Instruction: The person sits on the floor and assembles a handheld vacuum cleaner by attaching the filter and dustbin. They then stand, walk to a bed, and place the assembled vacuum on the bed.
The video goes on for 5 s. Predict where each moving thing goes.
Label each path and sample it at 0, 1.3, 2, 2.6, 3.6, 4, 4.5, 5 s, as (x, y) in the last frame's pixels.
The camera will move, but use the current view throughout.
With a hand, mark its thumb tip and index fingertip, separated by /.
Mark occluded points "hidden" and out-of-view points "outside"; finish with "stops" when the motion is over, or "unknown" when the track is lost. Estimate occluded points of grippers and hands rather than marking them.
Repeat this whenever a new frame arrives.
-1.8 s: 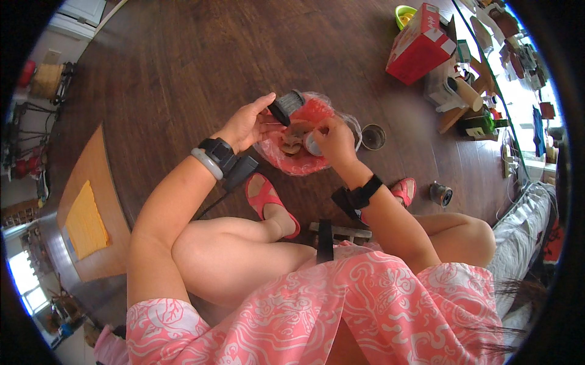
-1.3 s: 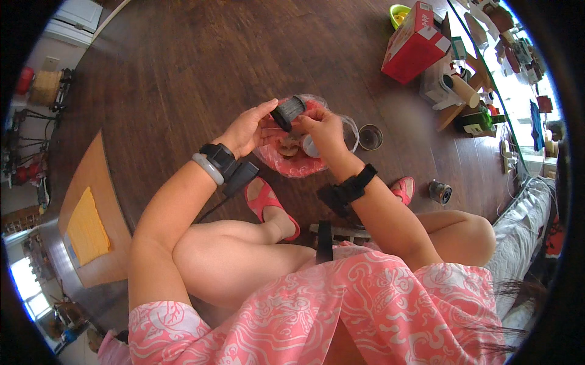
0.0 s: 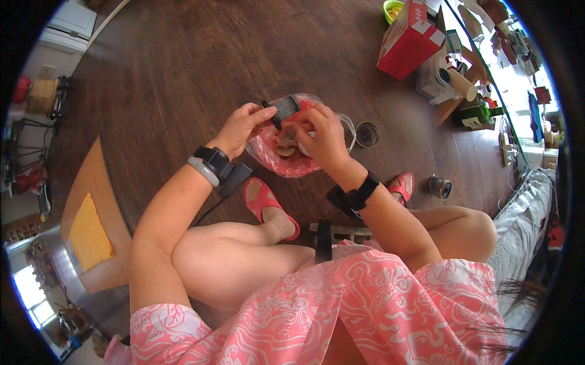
black pleated vacuum filter: (282, 109) (288, 121) (285, 120) (287, 121) (288, 129) (286, 138) (284, 134) (281, 133)
clear dustbin sleeve with gold rim: (367, 134) (367, 134) (367, 134) (367, 134) (364, 133) (361, 136) (345, 115) (325, 108)
left hand: (271, 108)/(269, 111) (280, 138)/(280, 126) (282, 139)/(281, 126) (283, 140)/(279, 125) (281, 141)/(276, 132) (277, 129)/(282, 137) (271, 119)/(284, 127) (266, 118)/(281, 126)
right hand: (296, 131)/(300, 122) (302, 125)/(304, 120) (301, 122)/(304, 121) (307, 127)/(310, 124) (357, 144)/(375, 114) (356, 152)/(363, 122) (329, 122)/(356, 102) (321, 121)/(346, 106)

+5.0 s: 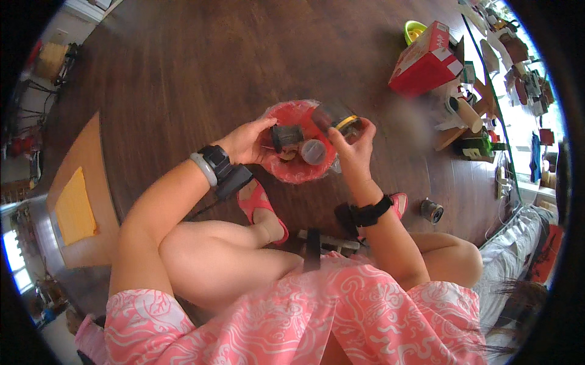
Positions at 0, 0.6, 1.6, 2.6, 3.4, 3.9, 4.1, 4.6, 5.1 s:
clear dustbin sleeve with gold rim: (335, 119) (328, 127) (331, 127) (335, 128) (329, 135) stops
left hand: (273, 119)/(287, 129) (281, 125)/(290, 133) (275, 129)/(286, 135) (278, 132)/(289, 140) (283, 124)/(295, 129) (284, 124)/(297, 127) (283, 126)/(295, 130) (288, 134)/(300, 134) (286, 133)/(298, 133)
right hand: (328, 131)/(355, 120) (331, 127)/(346, 123) (327, 138)/(348, 128) (320, 147)/(339, 132) (327, 145)/(343, 134) (323, 148)/(338, 141) (327, 145)/(342, 137) (325, 149)/(341, 133) (328, 154)/(352, 124)

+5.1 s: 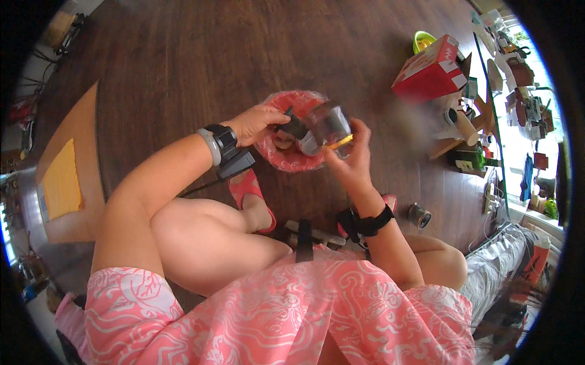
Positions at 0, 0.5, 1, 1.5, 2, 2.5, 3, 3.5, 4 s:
clear dustbin sleeve with gold rim: (329, 126) (340, 134) (346, 125) (335, 122) (340, 122) (333, 122) (325, 129) (329, 126) (343, 123)
left hand: (287, 120)/(298, 122) (284, 114)/(292, 119) (289, 112)/(300, 116) (289, 114)/(297, 115) (289, 117)/(297, 116) (286, 107)/(298, 111) (286, 111)/(296, 110) (285, 107)/(298, 111) (283, 112)/(294, 112)
right hand: (327, 145)/(354, 119) (338, 141)/(354, 135) (341, 136)/(358, 128) (336, 131)/(346, 126) (333, 132)/(340, 127) (334, 132)/(344, 125) (324, 139)/(333, 130) (329, 136)/(340, 127) (338, 134)/(341, 129)

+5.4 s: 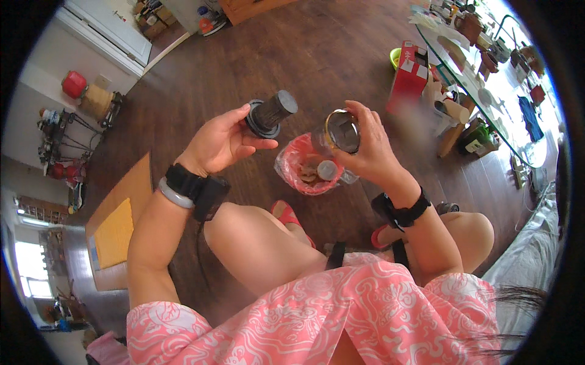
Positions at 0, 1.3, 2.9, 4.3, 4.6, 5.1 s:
black pleated vacuum filter: (271, 113) (279, 121) (272, 122) (281, 124) stops
clear dustbin sleeve with gold rim: (337, 133) hidden (372, 161) stops
left hand: (242, 103)/(264, 108) (254, 126)/(277, 127) (252, 129)/(261, 131) (259, 129)/(268, 133) (262, 130)/(271, 133) (268, 131)/(275, 134)

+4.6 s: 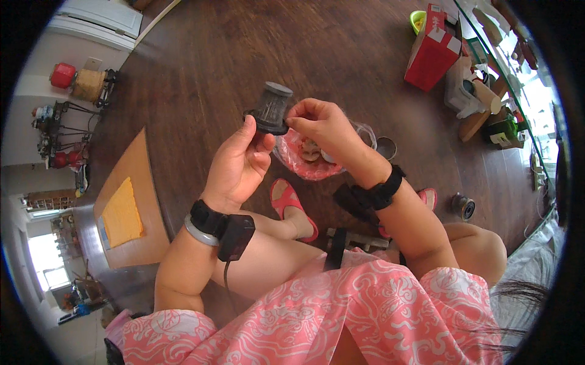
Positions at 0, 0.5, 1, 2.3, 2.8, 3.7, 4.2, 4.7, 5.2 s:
black pleated vacuum filter: (271, 109) (271, 111) (266, 116) (264, 112) (258, 108) (263, 107) (261, 106) (263, 110) (266, 106)
left hand: (243, 118)/(256, 120) (251, 120)/(262, 121) (258, 121)/(264, 125) (246, 115)/(262, 120) (251, 118)/(260, 118) (256, 120)/(261, 118) (257, 120)/(261, 117) (265, 126)/(268, 118) (257, 121)/(261, 116)

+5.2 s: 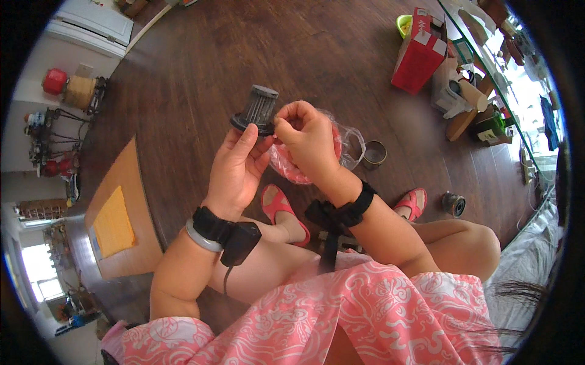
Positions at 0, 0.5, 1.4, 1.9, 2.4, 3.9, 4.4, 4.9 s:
black pleated vacuum filter: (258, 110) (271, 132) (372, 151) (372, 152) (368, 157) (373, 152) stops
dust cup with black inlet and gold band: (453, 203) (453, 203) (453, 203) (453, 203) (449, 202) (266, 152) (298, 147) (294, 132)
left hand: (248, 126)/(252, 121) (269, 145)/(265, 139) (371, 164)/(369, 151) (372, 164)/(368, 151) (369, 171)/(363, 159) (261, 179)/(262, 140) (300, 170)/(311, 134) (287, 122)/(295, 113)
right hand: (275, 118)/(277, 118) (308, 144)/(311, 115) (414, 154)/(412, 137) (459, 208)/(465, 181) (444, 214)/(461, 193) (280, 160)/(289, 129) (296, 162)/(295, 118) (303, 163)/(310, 113)

